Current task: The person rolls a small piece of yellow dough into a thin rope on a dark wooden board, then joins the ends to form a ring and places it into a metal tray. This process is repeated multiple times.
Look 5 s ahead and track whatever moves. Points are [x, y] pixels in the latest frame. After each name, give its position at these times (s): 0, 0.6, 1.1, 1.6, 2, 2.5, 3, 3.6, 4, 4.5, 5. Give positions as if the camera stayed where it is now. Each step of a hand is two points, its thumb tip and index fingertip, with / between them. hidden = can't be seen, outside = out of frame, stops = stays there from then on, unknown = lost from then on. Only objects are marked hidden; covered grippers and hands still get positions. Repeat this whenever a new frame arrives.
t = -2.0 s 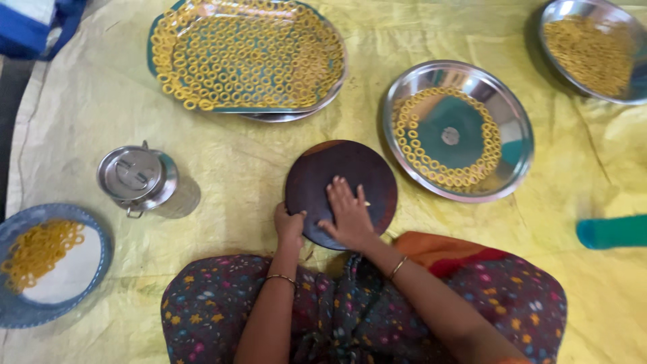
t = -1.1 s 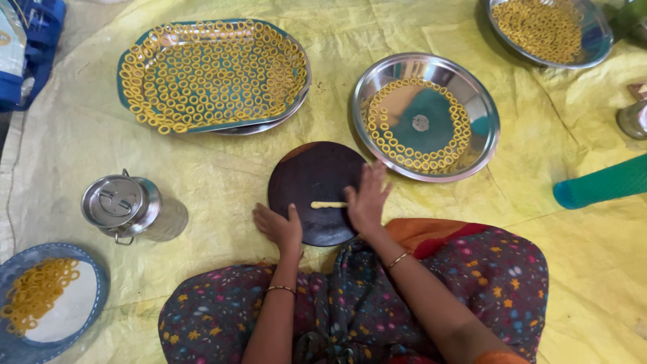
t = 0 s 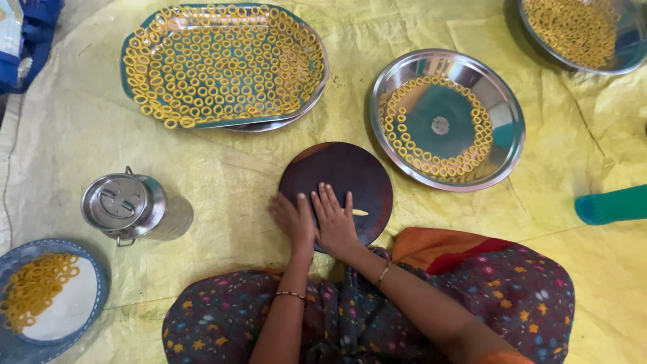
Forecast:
yellow dough rope: [349, 211] [349, 170] [349, 170] [349, 170] [349, 170] [349, 170] [341, 172] [329, 182] [331, 189] [334, 196] [337, 204]
left hand: [301, 194]/[276, 192] [294, 191]/[274, 191] [303, 194]/[277, 188] [412, 271]/[427, 246] [429, 362]/[456, 344] [316, 214]/[315, 198] [299, 205]/[295, 196] [295, 204]/[294, 196] [287, 203]/[278, 204] [295, 216]/[282, 204] [295, 217]/[284, 205]
right hand: [310, 222]/[317, 191] [386, 179]/[394, 178] [372, 183]/[388, 162] [365, 192]/[377, 170] [361, 195]/[370, 176] [361, 187]/[370, 167] [356, 172]/[353, 164] [340, 187]/[337, 167] [313, 171]/[332, 148] [333, 131]/[352, 113] [307, 226]/[323, 193]

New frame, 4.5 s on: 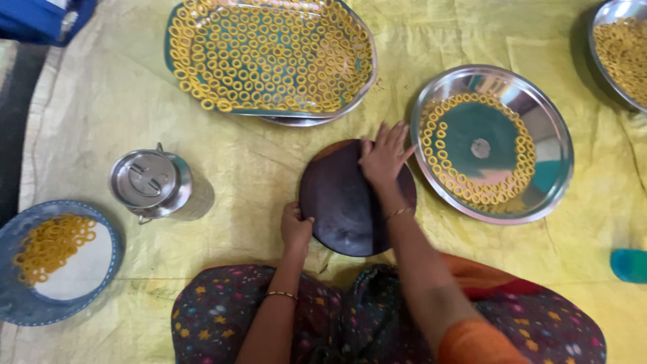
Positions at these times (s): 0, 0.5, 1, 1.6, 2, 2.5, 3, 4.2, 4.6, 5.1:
yellow dough rope: [363, 210] [364, 217] [364, 164] [373, 215] [386, 214] [361, 212] [362, 205] hidden [361, 222] [361, 172]
left hand: [312, 219]/[300, 205] [312, 220]/[302, 206] [314, 220]/[303, 205] [320, 215]/[305, 197] [333, 216]/[329, 213] [338, 219]/[341, 197] [348, 217]/[344, 200] [308, 216]/[297, 204] [308, 210]/[298, 198] [307, 216]/[297, 204]
right hand: [366, 138]/[387, 123] [325, 233]/[346, 201] [357, 138]/[376, 114] [348, 231]/[362, 199] [398, 201]/[434, 183] [370, 216]/[376, 200] [365, 207]/[366, 194] [353, 157]/[379, 134] [329, 252]/[349, 218] [355, 142]/[372, 118]

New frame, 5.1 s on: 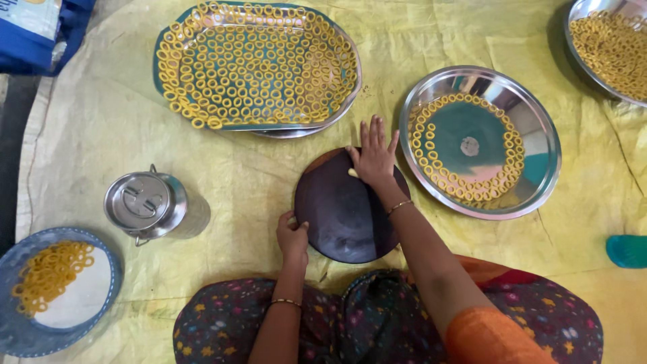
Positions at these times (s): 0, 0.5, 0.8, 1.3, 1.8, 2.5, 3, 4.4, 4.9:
yellow dough rope: [358, 174] [356, 223] [360, 179] [356, 213] [350, 177] [362, 208] [353, 209] [363, 206] [372, 208]
left hand: [307, 220]/[296, 208] [305, 218]/[295, 205] [307, 220]/[296, 207] [306, 219]/[296, 207] [306, 220]/[295, 208] [324, 211]/[302, 193] [337, 215]/[335, 206] [323, 199]/[328, 198] [318, 199]/[320, 193]
right hand: [350, 144]/[365, 119] [337, 250]/[349, 215] [357, 152]/[371, 124] [334, 227]/[345, 192] [345, 154]/[361, 127] outside [361, 218]/[361, 200] [358, 211]/[357, 202] [335, 216]/[333, 204]

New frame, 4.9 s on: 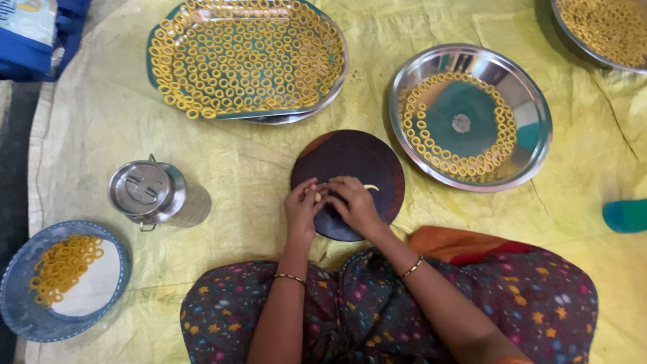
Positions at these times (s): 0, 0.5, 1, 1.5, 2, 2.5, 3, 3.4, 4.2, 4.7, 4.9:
yellow dough rope: [368, 187] [368, 187] [368, 187] [368, 187] [368, 187] [368, 187] [368, 187] [364, 189] [355, 179] [369, 223] [375, 199]
small yellow dough piece: [318, 196] [295, 161] [292, 123] [289, 117] [294, 120] [309, 122] stops
left hand: [315, 187]/[317, 181] [296, 179]/[298, 176] [299, 178]/[292, 176] [300, 179]/[293, 176] [298, 182]/[297, 177] [284, 197]/[268, 195] [274, 204]/[257, 211] [296, 204]/[281, 202] [306, 203]/[299, 206] stops
right hand: [330, 200]/[327, 188] [307, 168]/[304, 157] [293, 132]/[302, 124] [295, 125]/[307, 125] [312, 119]/[317, 121] [551, 192]/[560, 174] [333, 310]/[325, 289] [358, 190]/[366, 164] [336, 153]/[349, 124] [332, 247]/[339, 208] [331, 194]/[340, 163]

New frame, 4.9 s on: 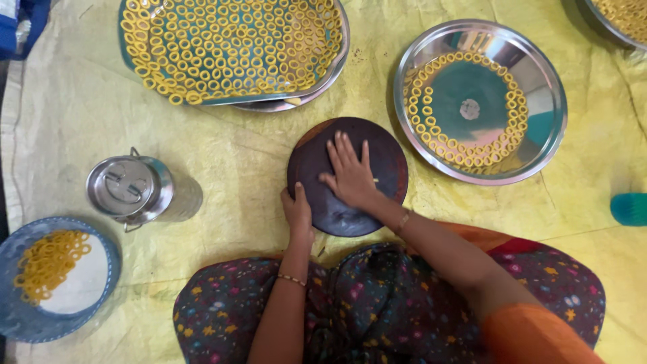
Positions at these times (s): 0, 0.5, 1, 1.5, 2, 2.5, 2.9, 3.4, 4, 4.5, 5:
yellow dough rope: [368, 180] [366, 152] [371, 177] [346, 157] [357, 163] [362, 166] [366, 164] [357, 171] [347, 170] [357, 200] [347, 158]
left hand: [298, 183]/[289, 184] [294, 183]/[291, 186] [294, 183]/[291, 184] [294, 184]/[292, 186] [298, 184]/[282, 181] [310, 195]/[300, 187] [306, 200]/[299, 192] [302, 198]/[290, 197] [306, 204]/[294, 194] stops
right hand: [321, 176]/[332, 142] [315, 143]/[329, 109] [325, 165]/[335, 131] [342, 156]/[353, 123] [384, 170]/[384, 149] [391, 160]/[390, 150] [399, 148]/[401, 143] [346, 151]/[360, 120] [333, 152]/[345, 117] [334, 221]/[337, 181] [328, 124]/[340, 93]

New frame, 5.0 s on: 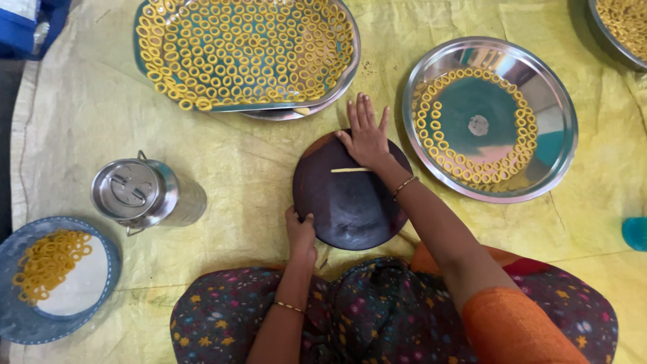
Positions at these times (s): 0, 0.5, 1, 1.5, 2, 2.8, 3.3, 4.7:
yellow dough rope: [354, 170] [359, 205] [352, 164] [360, 203] [351, 164] [349, 188] [355, 168] [352, 189]
left hand: [311, 214]/[299, 203] [311, 211]/[299, 200] [311, 212]/[298, 202] [312, 211]/[299, 200] [311, 213]/[299, 202] [310, 212]/[298, 200] [310, 212]/[297, 201] [282, 199]/[292, 201]
right hand: [336, 135]/[350, 104] [339, 224]/[341, 185] [340, 134]/[350, 101] [345, 224]/[344, 185] [340, 140]/[352, 106] [335, 187]/[337, 151] [327, 164]/[332, 128] [298, 191]/[291, 155]

